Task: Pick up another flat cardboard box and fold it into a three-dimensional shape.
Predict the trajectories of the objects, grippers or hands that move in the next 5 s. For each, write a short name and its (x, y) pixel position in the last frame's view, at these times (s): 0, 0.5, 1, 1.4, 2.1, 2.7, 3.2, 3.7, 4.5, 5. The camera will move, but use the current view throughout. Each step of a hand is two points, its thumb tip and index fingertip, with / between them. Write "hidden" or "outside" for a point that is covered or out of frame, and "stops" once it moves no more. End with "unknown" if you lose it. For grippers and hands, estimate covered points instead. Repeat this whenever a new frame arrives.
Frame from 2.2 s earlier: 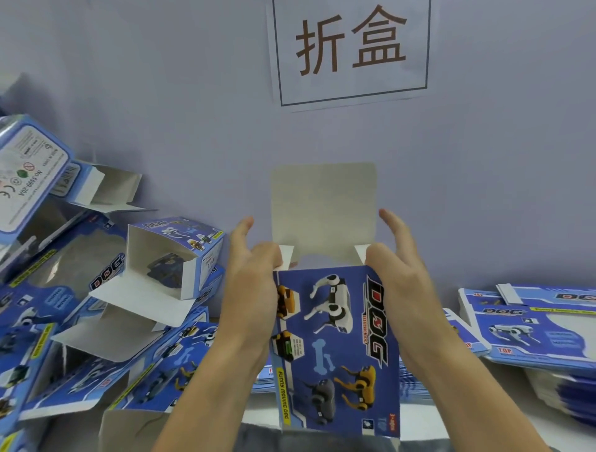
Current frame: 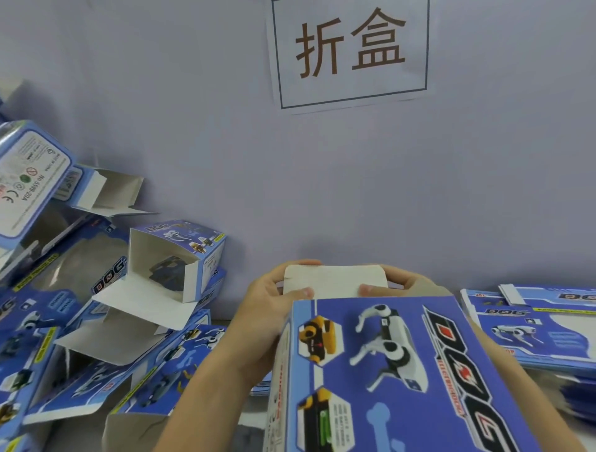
blue robot dog cardboard box: hidden (382, 371) (377, 322) (346, 313) (335, 305) (333, 335) (333, 330) (333, 325) stops

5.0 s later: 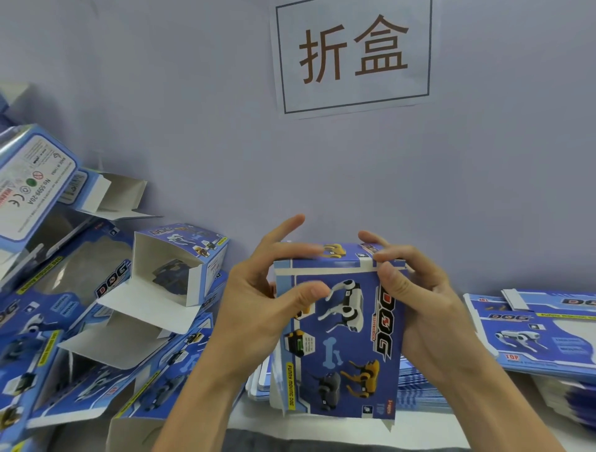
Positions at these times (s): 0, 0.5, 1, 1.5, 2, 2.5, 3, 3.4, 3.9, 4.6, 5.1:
blue robot dog cardboard box: (340, 331) (341, 330) (333, 333) (287, 271) (255, 248) (325, 264) (313, 342) (318, 348) (342, 352) (336, 358) (341, 360)
left hand: (334, 277)/(325, 248) (324, 277)/(327, 261) (327, 280)/(324, 255) (219, 234)/(205, 224) (189, 263)/(209, 263) (266, 283)/(278, 296) (296, 266)/(286, 248) (297, 291)/(295, 252) (335, 291)/(315, 257) (287, 294)/(304, 284) (294, 290)/(300, 264)
right hand: (372, 270)/(376, 264) (383, 266)/(372, 261) (378, 263)/(357, 254) (396, 252)/(385, 242) (386, 306)/(375, 295) (360, 274)/(387, 256) (356, 317)/(346, 268) (349, 312)/(372, 246) (361, 259)/(355, 262) (348, 293)/(340, 297) (369, 300)/(349, 266)

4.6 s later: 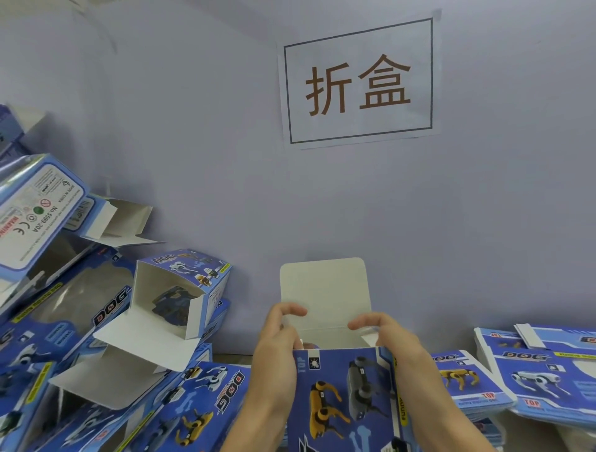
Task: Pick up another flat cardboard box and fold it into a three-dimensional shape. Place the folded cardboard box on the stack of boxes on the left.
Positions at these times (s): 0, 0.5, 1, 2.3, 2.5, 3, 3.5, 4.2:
blue robot dog cardboard box: (343, 401) (348, 404) (347, 407) (338, 438) (340, 439) (396, 370) (343, 194) (27, 122)
left hand: (291, 330)/(309, 320) (299, 326)/(306, 299) (283, 310)/(300, 312) (323, 336)/(326, 323) (320, 332)/(326, 316) (326, 403)/(330, 338) (282, 216)/(297, 221) (342, 435)/(337, 376)
right hand: (355, 330)/(347, 334) (377, 338)/(355, 300) (361, 342)/(352, 306) (364, 335)/(360, 326) (365, 333)/(359, 320) (491, 314)/(500, 301) (455, 371)/(429, 349) (390, 385)/(370, 373)

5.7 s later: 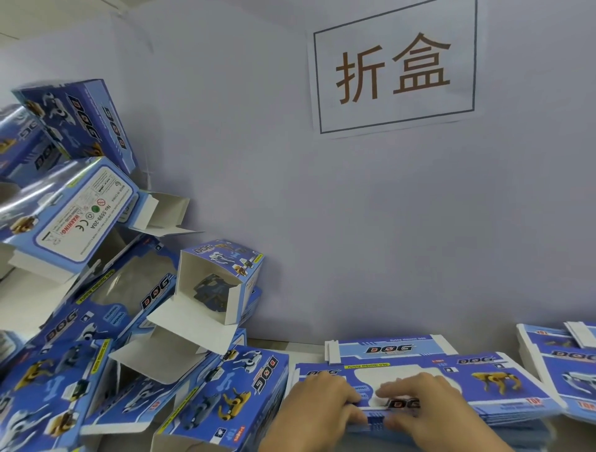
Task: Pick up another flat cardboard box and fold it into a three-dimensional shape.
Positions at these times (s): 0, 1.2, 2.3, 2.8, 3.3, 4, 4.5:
blue robot dog cardboard box: (419, 384) (404, 321) (406, 302) (378, 310) (371, 332) (363, 343) (371, 350)
left hand: (366, 408)/(361, 396) (288, 304)/(279, 292) (382, 369)/(383, 325) (368, 322)/(363, 269) (347, 328)/(344, 283) (326, 316)/(339, 317) (314, 303)/(339, 301)
right hand: (373, 412)/(365, 385) (412, 307)/(408, 310) (409, 301)/(389, 293) (369, 324)/(363, 308) (352, 361)/(366, 317) (362, 362)/(365, 335) (389, 363)/(369, 311)

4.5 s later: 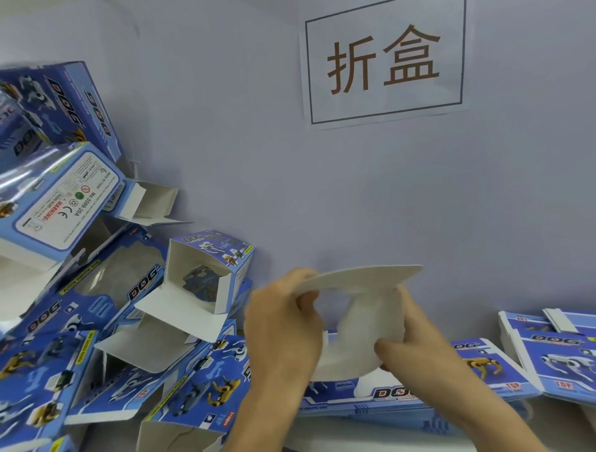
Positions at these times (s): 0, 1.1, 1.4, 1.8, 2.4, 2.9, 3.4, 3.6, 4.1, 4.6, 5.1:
blue robot dog cardboard box: (359, 326) (387, 293) (366, 304) (369, 312) (356, 304) (360, 303) (356, 330) (372, 341) (370, 347) (369, 360) (366, 361)
left hand: (304, 289)/(329, 286) (384, 310)/(343, 236) (348, 283)/(300, 214) (362, 287)/(331, 215) (315, 236)/(317, 217) (312, 261)/(308, 234) (329, 244)/(294, 215) (355, 252)/(310, 203) (355, 257)/(346, 248) (326, 266)/(343, 259) (323, 270)/(327, 231)
right hand: (377, 346)/(358, 295) (395, 325)/(418, 258) (366, 348)/(356, 273) (387, 290)/(404, 242) (393, 281)/(400, 218) (401, 279)/(371, 263) (382, 267)/(376, 267) (420, 255)/(416, 212) (408, 274)/(387, 249) (401, 270)/(391, 271) (409, 276)/(391, 232)

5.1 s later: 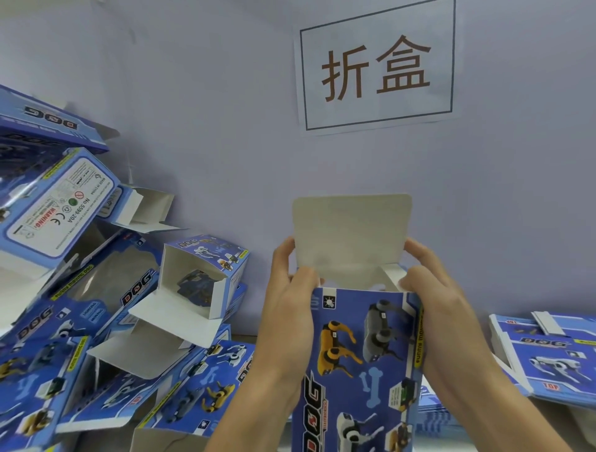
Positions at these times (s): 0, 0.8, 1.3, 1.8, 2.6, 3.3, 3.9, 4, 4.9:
blue robot dog cardboard box: (359, 365) (396, 299) (366, 355) (342, 398) (337, 404) (355, 348) (362, 347) (354, 346) (362, 351)
left hand: (317, 275)/(321, 238) (296, 251)/(314, 240) unknown
right hand: (400, 281)/(383, 238) (469, 252)/(454, 218) unknown

